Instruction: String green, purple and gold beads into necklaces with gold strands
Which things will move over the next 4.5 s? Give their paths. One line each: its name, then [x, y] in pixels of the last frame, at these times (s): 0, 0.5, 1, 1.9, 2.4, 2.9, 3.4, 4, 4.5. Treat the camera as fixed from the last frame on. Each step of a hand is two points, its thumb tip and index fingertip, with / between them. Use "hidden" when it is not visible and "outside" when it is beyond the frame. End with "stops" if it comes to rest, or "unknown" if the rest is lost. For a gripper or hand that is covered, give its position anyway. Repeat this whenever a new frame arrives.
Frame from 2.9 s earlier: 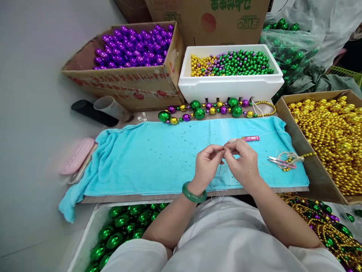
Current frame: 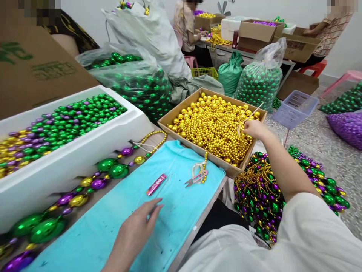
handful of large gold beads: hidden hidden hidden [180, 114] [173, 114] [114, 168] outside outside outside
left hand: [161, 207]/[161, 201] [172, 132]/[172, 129] [179, 130]/[181, 118] [178, 119]/[178, 114] [161, 114]/[167, 107] [58, 180]/[98, 170] outside outside unknown
right hand: [243, 131]/[246, 130] [247, 119]/[242, 118] [204, 103]/[201, 102] [180, 111]/[186, 111] [167, 104]/[169, 112] [101, 157]/[105, 169] outside/[66, 258] outside outside

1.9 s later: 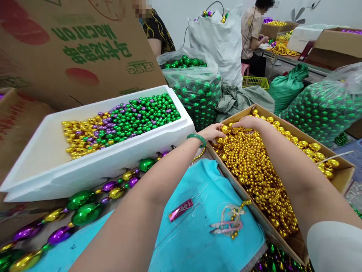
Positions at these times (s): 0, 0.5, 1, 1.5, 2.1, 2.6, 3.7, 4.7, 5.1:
handful of large gold beads: [228, 129] [225, 134] [145, 204] outside outside outside stops
left hand: [227, 137]/[227, 130] [215, 133]/[223, 125] [104, 202]/[141, 196] outside outside/[43, 269] unknown
right hand: [231, 128]/[236, 128] [225, 123]/[222, 131] [148, 185]/[147, 191] outside/[92, 252] [63, 270]/[71, 254] outside outside outside outside

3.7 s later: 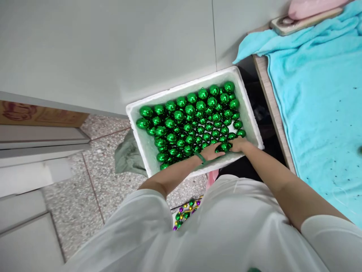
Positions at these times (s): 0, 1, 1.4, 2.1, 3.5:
handful of large green beads: [223, 147] [221, 147] [212, 128] [232, 93] outside
pair of large green beads: hidden hidden [229, 144] [234, 145] outside
left hand: [226, 155]/[222, 143] [227, 140]/[228, 147] [203, 117]/[219, 122] [210, 82]/[230, 87] outside
right hand: [230, 151]/[228, 142] [232, 149]/[231, 141] [229, 147]/[231, 142] [224, 130]/[226, 128] outside

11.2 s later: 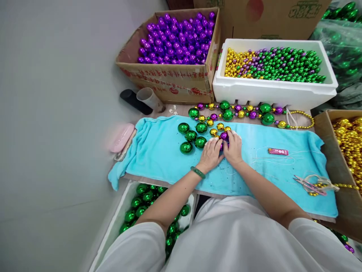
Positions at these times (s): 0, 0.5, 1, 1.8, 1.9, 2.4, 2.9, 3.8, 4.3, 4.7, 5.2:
pair of large purple beads: [204, 121] [217, 149] [214, 146] stops
few small green beads: hidden hidden hidden hidden hidden [306, 60] [248, 131] stops
few small green beads: hidden hidden hidden hidden hidden hidden hidden hidden [303, 70] [254, 134] [251, 135]
left hand: [226, 153]/[222, 140] [220, 161]/[219, 150] [224, 166]/[230, 162] [228, 155]/[229, 153] [228, 155]/[229, 153] [231, 153]/[232, 152] [236, 163]/[238, 160] [244, 148]/[249, 147] [244, 144]/[250, 139] [249, 142]/[250, 134] [246, 141]/[246, 134]
right hand: [225, 141]/[227, 131] [233, 173]/[229, 168] [306, 100]/[300, 111] [283, 79]/[282, 74] [287, 71]/[287, 68] [304, 56]/[302, 51] [248, 137]/[244, 132] [309, 82]/[310, 79] [299, 80]/[295, 77] [256, 138]/[252, 134] [299, 72]/[293, 72]

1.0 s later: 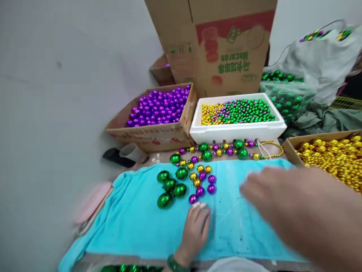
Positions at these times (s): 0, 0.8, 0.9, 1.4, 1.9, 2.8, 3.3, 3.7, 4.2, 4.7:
few small green beads: hidden hidden hidden [254, 110] [229, 169] stops
few small green beads: hidden hidden hidden hidden hidden hidden [254, 117] [236, 171] [232, 173] [232, 173]
left hand: [207, 217]/[213, 210] [211, 201]/[213, 197] [212, 200]/[213, 197] [214, 197]/[216, 195] [222, 208]/[225, 204] [228, 188]/[234, 185] [229, 183]/[234, 176] [232, 180]/[232, 172] [229, 179]/[229, 172] [228, 179]/[229, 173]
right hand: [256, 143]/[253, 153] [247, 121]/[245, 118] [248, 115]/[247, 113] [252, 107]/[250, 105] [231, 175]/[227, 170] [267, 120]/[268, 118] [256, 122]/[254, 119] [239, 174]/[235, 170] [254, 117]/[251, 117] [248, 121]/[244, 119]

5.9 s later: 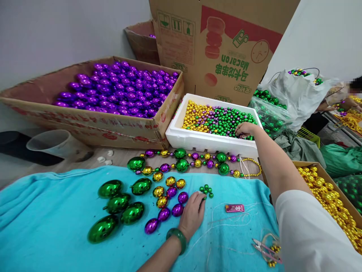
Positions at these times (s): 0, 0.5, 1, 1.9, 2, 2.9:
few small purple beads: [243, 136] [221, 180] [220, 188] [217, 185] stops
right hand: [234, 136]/[235, 133] [221, 185]/[218, 179] [216, 185]/[216, 181] [247, 130]/[243, 130] [244, 132]/[241, 131] [224, 186]/[222, 182]

